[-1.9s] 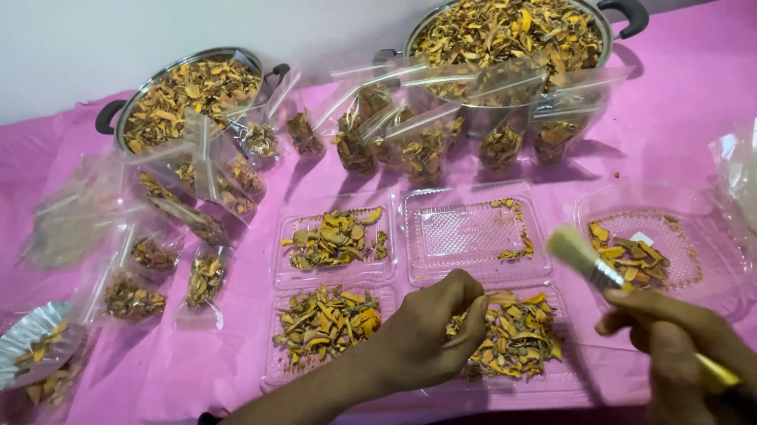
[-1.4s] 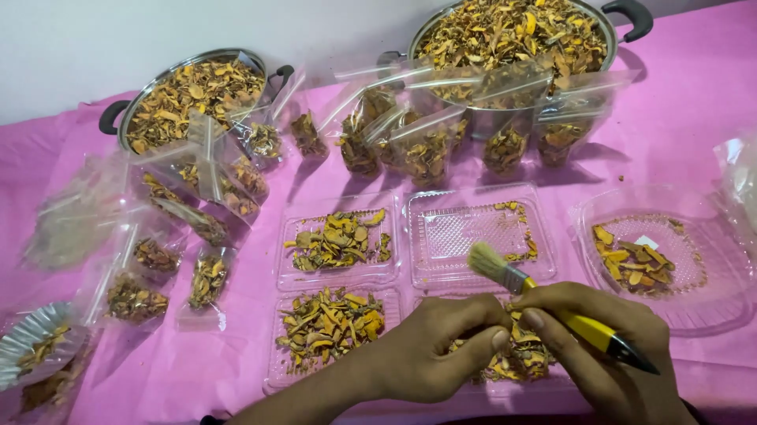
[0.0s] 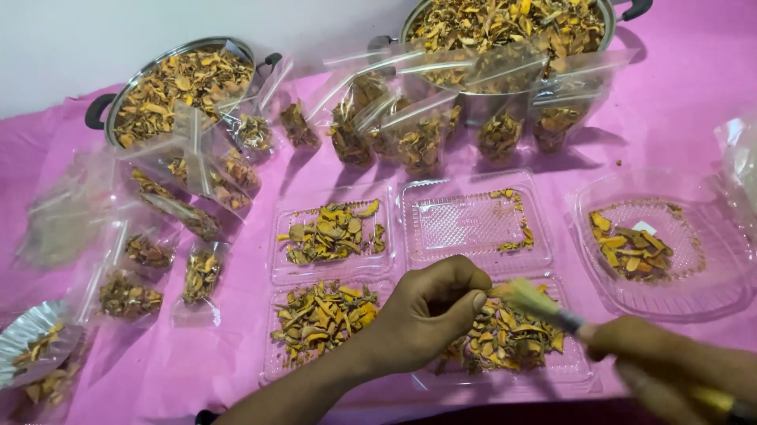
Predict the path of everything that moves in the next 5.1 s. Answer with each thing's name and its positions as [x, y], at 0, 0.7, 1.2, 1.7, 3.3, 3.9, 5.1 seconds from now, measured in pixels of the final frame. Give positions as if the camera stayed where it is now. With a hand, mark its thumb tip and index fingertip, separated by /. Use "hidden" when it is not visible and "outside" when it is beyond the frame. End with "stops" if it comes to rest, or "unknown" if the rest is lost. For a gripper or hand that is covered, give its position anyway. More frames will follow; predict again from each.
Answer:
yellow-handled paintbrush: [615, 348] [585, 327] [562, 310] [555, 306] hidden [548, 380] [632, 367]
left hand: [482, 300]/[489, 301] [493, 320]/[505, 305] [497, 373]/[501, 369] [507, 371]/[502, 356] [493, 326]/[482, 342] [495, 337]/[481, 347] [492, 335]/[493, 349]

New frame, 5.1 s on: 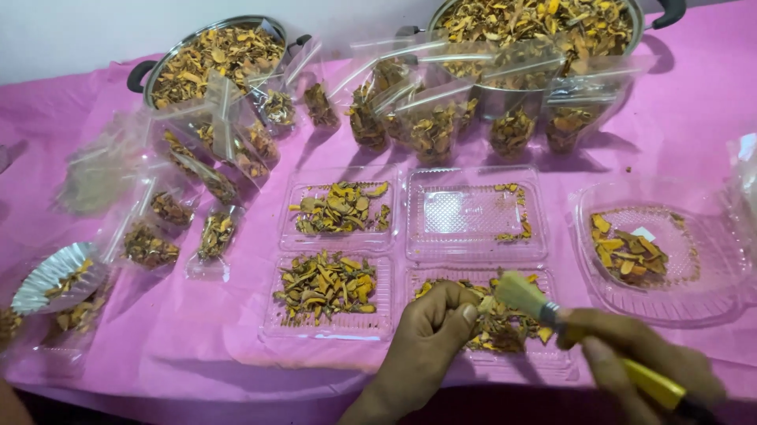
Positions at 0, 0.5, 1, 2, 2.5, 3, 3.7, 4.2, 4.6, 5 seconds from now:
yellow-handled paintbrush: [597, 348] [538, 312] [723, 222] [548, 308] [558, 334] [567, 360] [568, 338] [602, 356] [633, 371] [579, 351]
dried turmeric slice: hidden hidden hidden [491, 320] hidden hidden [509, 348] [497, 332] [505, 347] [524, 342]
left hand: [472, 309]/[473, 322] [480, 320]/[482, 327] [419, 321]/[423, 309] [477, 335]/[481, 321] [476, 312]/[461, 326] [480, 312]/[467, 328] [495, 355]/[494, 331] [482, 334]/[485, 344] [496, 354]/[490, 363] [513, 352]/[516, 347]
right hand: [593, 349]/[567, 327] [513, 328]/[498, 300] [702, 250]/[680, 238] [514, 331]/[503, 313] unknown

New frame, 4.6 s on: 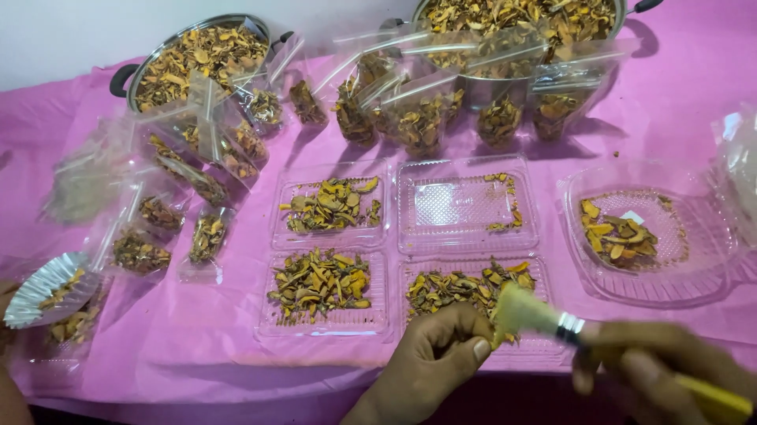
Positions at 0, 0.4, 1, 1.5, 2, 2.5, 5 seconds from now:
yellow-handled paintbrush: [621, 354] [568, 337] [620, 264] [550, 263] [537, 268] [550, 341] [563, 349]
dried turmeric slice: [496, 336] [514, 331] hidden hidden hidden hidden hidden
dried turmeric slice: hidden hidden hidden hidden [484, 296] [456, 291] [467, 300]
left hand: [486, 343]/[481, 353] [503, 341]/[506, 336] [427, 315]/[427, 307] [424, 317]/[424, 306] [476, 306]/[477, 306] [455, 303]/[458, 305] [459, 307]/[452, 323]
right hand: [638, 371]/[591, 341] [530, 338]/[525, 323] [571, 318]/[568, 263] [523, 311]/[508, 296] [501, 313]/[491, 300] [585, 356]/[553, 333] [604, 364]/[574, 325]

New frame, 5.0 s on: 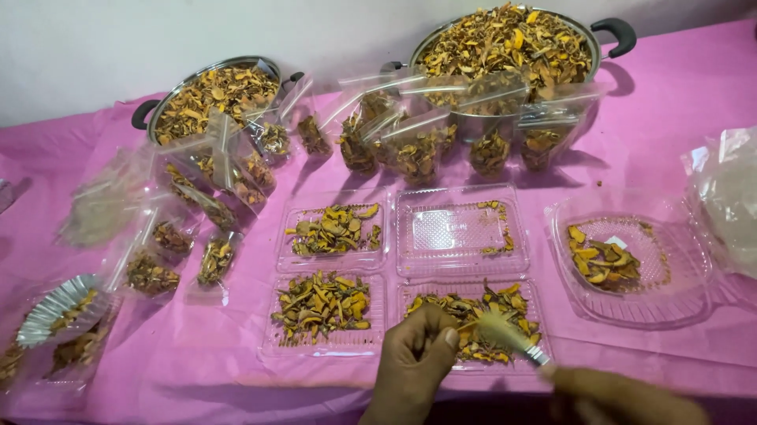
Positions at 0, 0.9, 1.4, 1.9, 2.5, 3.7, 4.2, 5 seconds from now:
yellow-handled paintbrush: [561, 378] [559, 284] [459, 298] [480, 303] [524, 312] [535, 375] [621, 341] [660, 299]
dried turmeric slice: hidden hidden hidden [426, 327] [473, 324] [475, 314] hidden hidden
left hand: [458, 334]/[452, 349] [405, 337]/[405, 321] [401, 341]/[399, 320] [420, 344]/[420, 337] [470, 345]/[478, 329] [479, 319]/[472, 336] [495, 326]/[488, 343] [470, 339]/[475, 313]
right hand: [602, 393]/[571, 354] [544, 342]/[502, 285] [473, 346]/[425, 315] [456, 335]/[445, 317] [498, 354]/[480, 319] [515, 374]/[478, 368] [607, 359]/[575, 331] [599, 302]/[626, 344]

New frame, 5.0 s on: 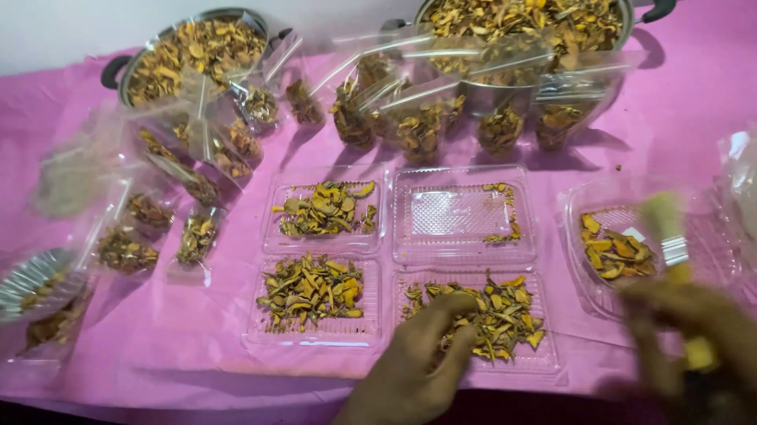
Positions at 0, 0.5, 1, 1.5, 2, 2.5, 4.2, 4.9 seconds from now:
yellow-handled paintbrush: [684, 295] [589, 289] [554, 281] [518, 304] [521, 302] [527, 312] [537, 354] [541, 376]
dried turmeric slice: hidden hidden hidden [460, 307] [472, 310] [475, 313] [468, 310] [470, 302]
left hand: [473, 337]/[479, 308] [426, 337]/[426, 316] [412, 330]/[421, 320] [450, 328]/[450, 303] [467, 321]/[465, 329] [476, 324]/[468, 336] [469, 322]/[478, 329] [466, 311]/[465, 327]
right hand: [614, 296]/[640, 341] [591, 345]/[546, 281] [547, 323]/[518, 293] [491, 323]/[474, 299] [491, 324]/[473, 303] [496, 333]/[475, 311] [530, 376]/[527, 411] [523, 394]/[528, 419]

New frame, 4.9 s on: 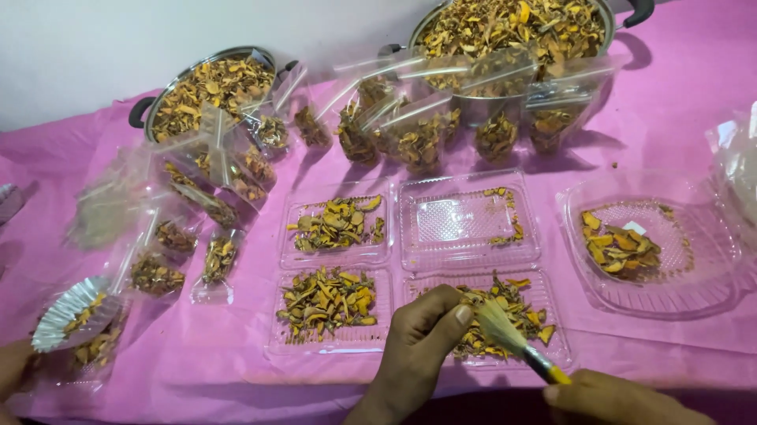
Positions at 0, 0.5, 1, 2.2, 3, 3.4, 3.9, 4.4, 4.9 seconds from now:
yellow-handled paintbrush: [554, 375] [577, 370] [615, 384] [572, 316] [599, 344] [593, 344] [593, 333] [527, 335] [545, 344]
left hand: [466, 310]/[468, 326] [555, 279]/[549, 302] [627, 219]/[615, 228] [426, 355]/[421, 327] [446, 328]/[456, 318] [466, 294]/[460, 297] [457, 291]/[459, 295] [444, 283]/[453, 284] [448, 289]/[456, 290]
right hand: [537, 394]/[544, 419] [578, 397]/[566, 401] outside/[605, 402] [564, 315]/[540, 310] [604, 347]/[581, 338] [599, 354]/[581, 342] [603, 339]/[583, 306] [538, 362]/[523, 323] [553, 364]/[532, 355]

